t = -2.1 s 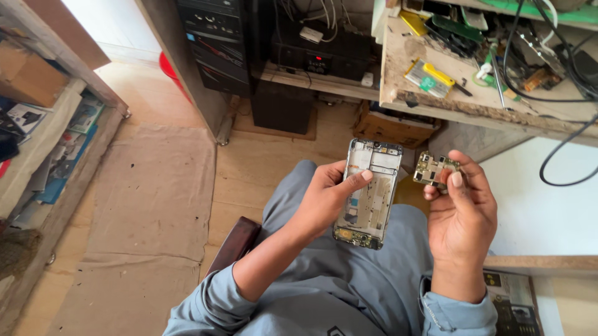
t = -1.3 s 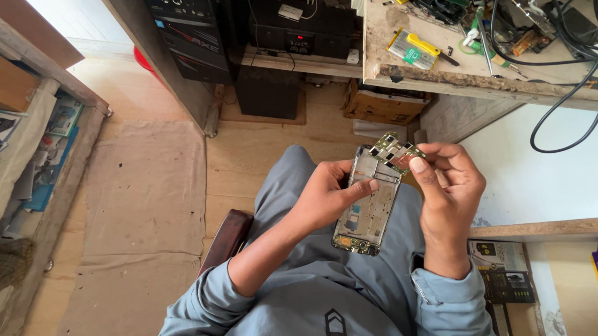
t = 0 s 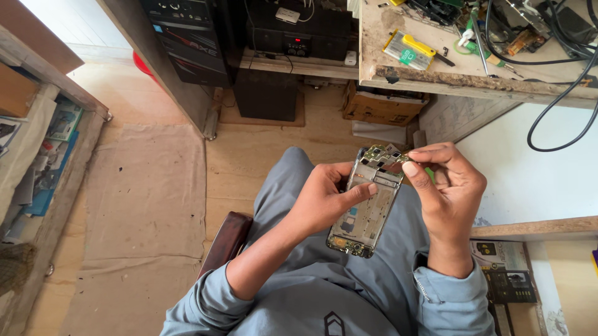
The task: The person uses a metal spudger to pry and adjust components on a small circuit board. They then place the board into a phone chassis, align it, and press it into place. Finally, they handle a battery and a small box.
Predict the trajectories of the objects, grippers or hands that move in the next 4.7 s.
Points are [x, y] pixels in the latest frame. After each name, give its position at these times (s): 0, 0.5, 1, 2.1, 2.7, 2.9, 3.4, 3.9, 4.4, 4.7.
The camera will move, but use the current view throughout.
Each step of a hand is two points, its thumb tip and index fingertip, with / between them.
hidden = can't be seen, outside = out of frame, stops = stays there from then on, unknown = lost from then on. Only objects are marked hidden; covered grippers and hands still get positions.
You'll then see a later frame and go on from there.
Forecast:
small green circuit board: [386, 159] [385, 161] [383, 166] [379, 168] [378, 169] [377, 168] [376, 167] [375, 169] [387, 162] [382, 163]
right hand: [409, 164]/[415, 158] [410, 161]/[414, 156] [410, 163]/[413, 158] [402, 164]/[405, 161] [403, 160]/[405, 157] [400, 158]/[403, 156] [399, 156]/[403, 154] [403, 158]/[407, 158] [415, 153]/[416, 153] [411, 154]/[413, 155]

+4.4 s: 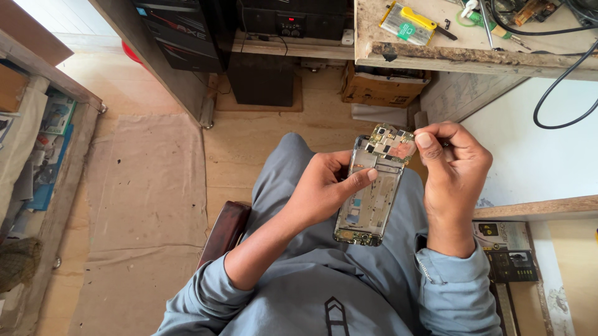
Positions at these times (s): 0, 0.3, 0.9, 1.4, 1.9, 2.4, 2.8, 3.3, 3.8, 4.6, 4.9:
small green circuit board: [392, 144] [386, 145] [382, 149] [378, 150] [377, 151] [376, 152] [375, 154] [376, 156] stops
left hand: [375, 175]/[378, 172] [375, 175]/[376, 174] [374, 170]/[377, 165] [374, 171]/[379, 163] [373, 169]/[380, 162] [371, 171]/[377, 163] [370, 174]/[376, 164] [364, 166]/[372, 168] stops
right hand: [421, 133]/[422, 134] [417, 135]/[419, 136] [412, 137]/[414, 139] [407, 138]/[409, 143] [404, 139]/[408, 142] [397, 147]/[406, 141] [393, 152]/[403, 141] [396, 153]/[406, 146] [396, 157]/[413, 135] [417, 149]/[403, 145] [402, 157]/[403, 148]

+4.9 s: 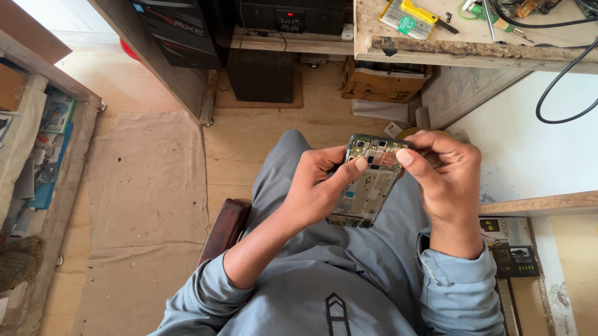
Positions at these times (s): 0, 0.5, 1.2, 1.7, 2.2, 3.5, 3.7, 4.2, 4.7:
open metal phone chassis: [367, 181] [358, 176] [357, 182] [360, 178] [359, 178] [354, 176] [352, 179] [361, 181] [354, 172]
small green circuit board: [377, 154] [360, 158] [359, 160] [367, 156] [368, 153] [357, 161] [355, 162] [373, 152] [357, 138]
left hand: [364, 163]/[374, 162] [358, 157]/[359, 151] [358, 156]/[358, 152] [354, 158]/[364, 137] [351, 152]/[361, 142] [340, 158]/[345, 160] [339, 157]/[344, 161] [360, 160]/[367, 156] [344, 148]/[352, 142]
right hand: [404, 153]/[405, 143] [378, 163]/[385, 157] [377, 165]/[383, 158] [390, 160]/[395, 152] [387, 161]/[388, 152] [369, 169]/[382, 162] [366, 170]/[379, 163] [391, 160]/[394, 151] [406, 154]/[390, 143]

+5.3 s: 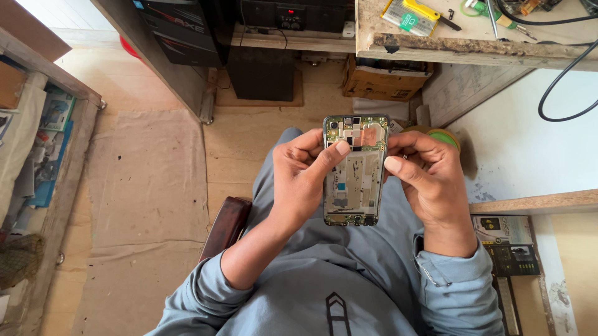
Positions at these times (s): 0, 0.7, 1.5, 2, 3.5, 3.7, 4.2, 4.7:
open metal phone chassis: [354, 170] [358, 163] [352, 168] [354, 176] [357, 181] stops
small green circuit board: [356, 133] [361, 140] [350, 129] [360, 140] [366, 149] [368, 152] [369, 154] [370, 156]
left hand: [343, 147]/[351, 138] [349, 156]/[349, 144] [339, 144]/[347, 136] [347, 152]/[354, 145] [353, 160]/[359, 155] [355, 162]/[359, 161] [357, 165]/[360, 163] [358, 167]/[358, 168]
right hand: [392, 160]/[386, 144] [387, 152]/[396, 142] [389, 168]/[385, 142] [388, 172]/[386, 162] [397, 165]/[391, 160] [398, 167]/[391, 162] [402, 169]/[392, 161] [404, 163]/[399, 157]

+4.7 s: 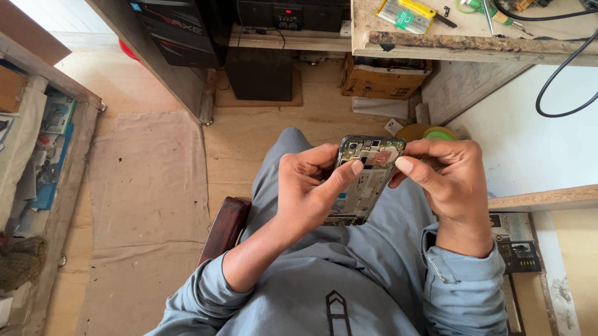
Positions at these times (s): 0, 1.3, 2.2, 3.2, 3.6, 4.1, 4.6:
left hand: [358, 165]/[358, 165] [357, 169]/[357, 166] [359, 172]/[360, 166] [360, 175]/[360, 165] [358, 173]/[358, 169] [355, 168]/[359, 160] [353, 162]/[358, 152]

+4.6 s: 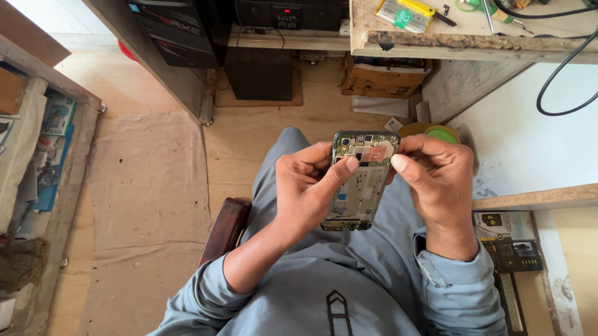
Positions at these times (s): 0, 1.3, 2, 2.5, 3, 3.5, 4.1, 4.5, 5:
open metal phone chassis: [358, 180] [359, 190] [361, 185] [359, 174] [357, 175] [363, 167] [393, 143] [411, 144] [410, 149]
left hand: [352, 161]/[358, 151] [359, 161]/[365, 155] [363, 159]/[369, 154] [352, 151]/[356, 141] [354, 156]/[354, 147] [358, 160]/[359, 148] [358, 150]/[364, 137] [356, 164]/[359, 143] [358, 167]/[362, 149]
right hand: [398, 161]/[393, 151] [392, 156]/[387, 158] [388, 158]/[386, 157] [377, 164]/[384, 162] [373, 167]/[386, 165] [377, 168]/[391, 166] [373, 159]/[371, 150] [371, 161]/[367, 147] [361, 165]/[368, 141]

